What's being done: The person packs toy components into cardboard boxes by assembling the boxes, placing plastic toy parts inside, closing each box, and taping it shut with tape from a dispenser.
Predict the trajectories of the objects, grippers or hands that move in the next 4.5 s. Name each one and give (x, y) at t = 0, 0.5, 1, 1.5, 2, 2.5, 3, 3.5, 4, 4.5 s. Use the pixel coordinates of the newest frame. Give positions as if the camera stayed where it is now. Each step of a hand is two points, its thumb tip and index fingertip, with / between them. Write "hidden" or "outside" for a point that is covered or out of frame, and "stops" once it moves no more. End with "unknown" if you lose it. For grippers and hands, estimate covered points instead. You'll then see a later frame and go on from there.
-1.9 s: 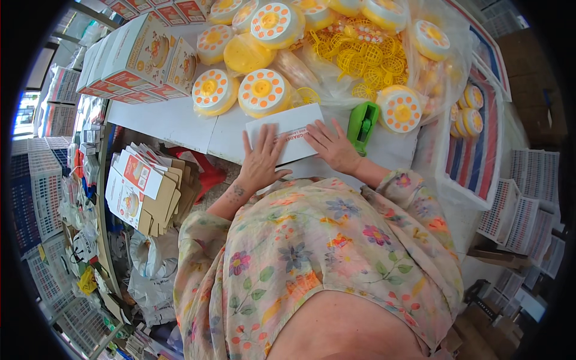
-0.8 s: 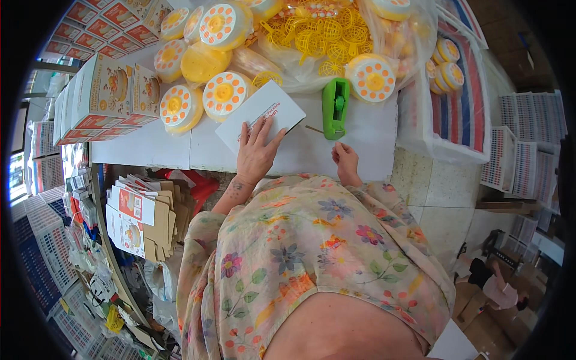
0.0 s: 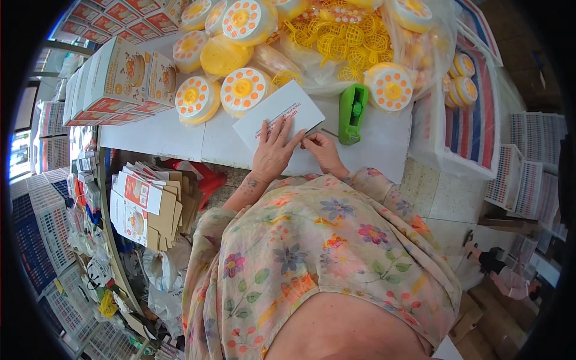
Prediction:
white and orange printed toy box: (279, 118) (280, 117) (289, 126) (43, 118) hidden hidden hidden hidden hidden hidden
white and orange printed toy box: (141, 208) (141, 208) (141, 208) (141, 208) (141, 208) (141, 208) (143, 207) (117, 221) (97, 194) (139, 232)
left hand: (290, 146)/(301, 128) (288, 149)/(287, 124) (245, 145)/(238, 124) (29, 168)/(36, 146) (27, 132)/(32, 127) (57, 141)/(50, 144) (153, 228)/(148, 247) (139, 242)/(138, 242) (177, 223)/(183, 211) (93, 222)/(89, 200)
right hand: (303, 141)/(302, 142) (312, 141)/(323, 133) (305, 136)/(317, 119) (77, 54)/(90, 26) (50, 80)/(56, 82) (62, 79)/(63, 68) (151, 147)/(146, 145) (197, 166)/(191, 160) (163, 215)/(156, 201) (244, 245)/(221, 229)

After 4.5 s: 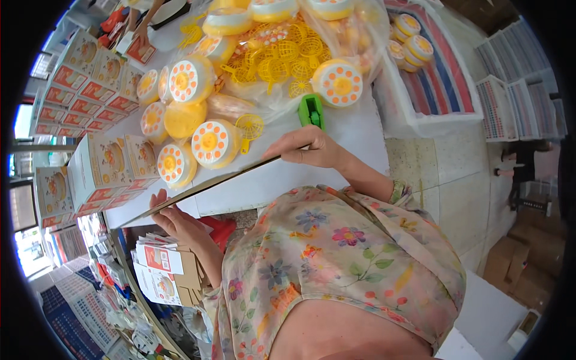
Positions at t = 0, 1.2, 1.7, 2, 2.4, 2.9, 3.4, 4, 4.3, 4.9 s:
white and orange printed toy box: (212, 183) (230, 157) (243, 168) (252, 158) (242, 159) (248, 150) (250, 148) stops
left hand: (160, 208)/(151, 198) (205, 172)/(190, 162) (229, 197)/(215, 166) (257, 198)/(226, 158) (251, 197)/(227, 163) (254, 195)/(257, 179) (266, 180)/(272, 164) (270, 175)/(274, 162) (269, 175)/(273, 161) (270, 174)/(271, 156)
right hand: (284, 159)/(269, 151) (265, 151)/(254, 125) (269, 149)/(254, 131) (283, 173)/(247, 153) (276, 170)/(247, 167) (273, 146)/(260, 121) (305, 118)/(300, 112) (320, 134)/(322, 135) (323, 148)/(322, 152) (294, 160)/(296, 160)

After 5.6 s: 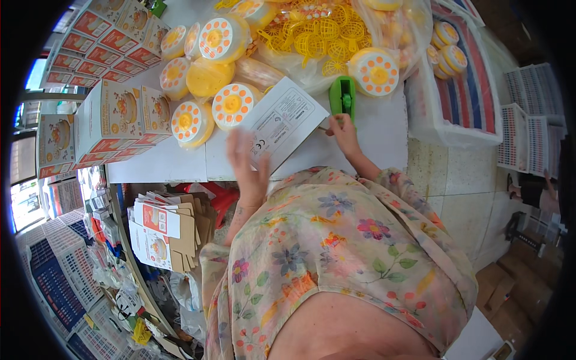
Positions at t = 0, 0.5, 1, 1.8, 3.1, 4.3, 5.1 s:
white and orange printed toy box: (283, 123) (270, 115) (286, 142) (304, 146) (273, 140) (257, 135) (263, 132)
round yellow and white toy with orange dots: (374, 72) (374, 72) (374, 72) (370, 72) (273, 143) hidden (270, 128)
clear bag of yellow and orange toy parts: (258, 72) (258, 72) (258, 72) (258, 72) (258, 72) (289, 120) (242, 161)
left hand: (270, 151)/(256, 131) (186, 151)/(200, 131) (254, 172)/(240, 154) (263, 162)/(265, 138) (242, 169)/(234, 149) (267, 165)/(233, 132) (250, 175)/(231, 155)
right hand: (326, 121)/(329, 123) (346, 111)/(337, 100) (343, 97)/(346, 78) (381, 83)/(384, 80) (274, 54)/(270, 56) (306, 130)/(277, 104) (287, 147)/(269, 142)

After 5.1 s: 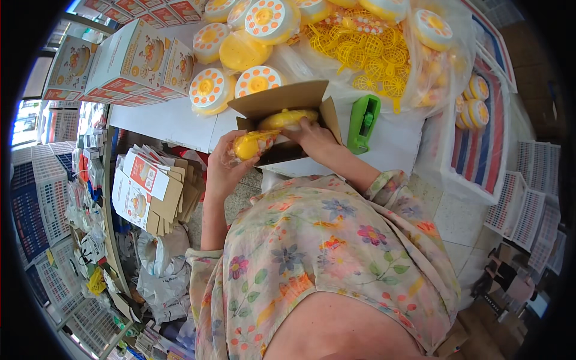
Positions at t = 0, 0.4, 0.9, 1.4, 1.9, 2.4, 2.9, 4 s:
white and orange printed toy box: (286, 123) (289, 122) (290, 120) (285, 125) (287, 123) (270, 123) (270, 123) (286, 125)
clear bag of yellow and orange toy parts: (254, 144) (264, 136) (273, 143) (275, 147) hidden hidden hidden (264, 148)
yellow plastic toy net scoop: hidden hidden hidden hidden (348, 54) (297, 104) (281, 141) (298, 137)
left hand: (259, 161)/(247, 135) (262, 151)/(267, 122) (265, 150)/(276, 138) (263, 153)/(267, 148) (279, 155)/(280, 138) (287, 122)/(278, 81) (238, 129)/(290, 131) (232, 128)/(228, 118)
right hand: (300, 145)/(284, 134) (301, 138)/(282, 124) (301, 138)/(282, 124) (356, 73)/(351, 69) (344, 57)/(351, 63) (317, 129)/(314, 112) (315, 147)/(304, 143) (299, 144)/(295, 121)

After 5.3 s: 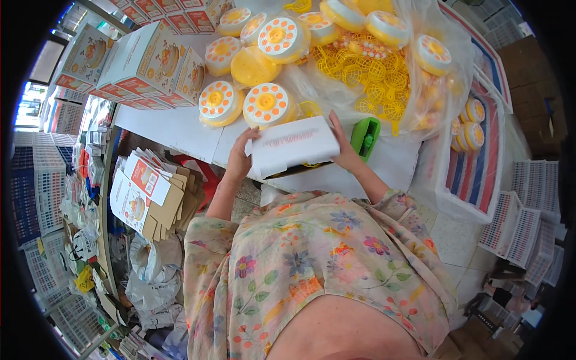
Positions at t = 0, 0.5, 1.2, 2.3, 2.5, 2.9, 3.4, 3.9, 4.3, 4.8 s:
left hand: (258, 154)/(258, 135) (281, 177)/(284, 138) (284, 181)/(287, 149) (303, 166)/(314, 155) (302, 166)/(314, 154) (302, 165)/(314, 154) (303, 166)/(309, 144) (302, 167)/(311, 149) (280, 153)/(270, 132) (269, 178)/(233, 130)
right hand: (320, 148)/(328, 116) (324, 162)/(307, 134) (321, 175)/(305, 147) (360, 167)/(360, 169) (356, 177)/(353, 180) (360, 178)/(363, 182) (321, 171)/(321, 174) (312, 163)/(312, 164) (320, 159)/(331, 150) (318, 152)/(323, 140)

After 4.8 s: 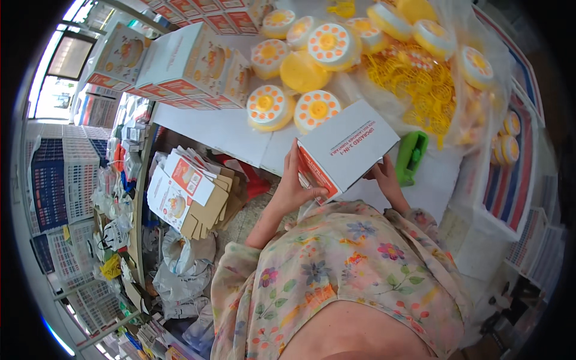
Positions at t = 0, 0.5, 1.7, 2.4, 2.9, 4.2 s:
white and orange printed toy box: (347, 149) (161, 56) (121, 82) stops
white and orange printed toy box: (184, 193) (184, 193) (184, 193) (190, 195) (144, 201) (355, 147)
left hand: (325, 190)/(290, 139) (158, 108)/(110, 100) (174, 179)/(156, 184) (194, 225)/(185, 236) (134, 247)/(129, 241) (319, 166)/(300, 134)
right hand: (370, 164)/(375, 151) (209, 25)/(213, 13) (185, 65)/(182, 62) (247, 142)/(244, 141) (245, 178)/(231, 167) (396, 160)/(399, 134)

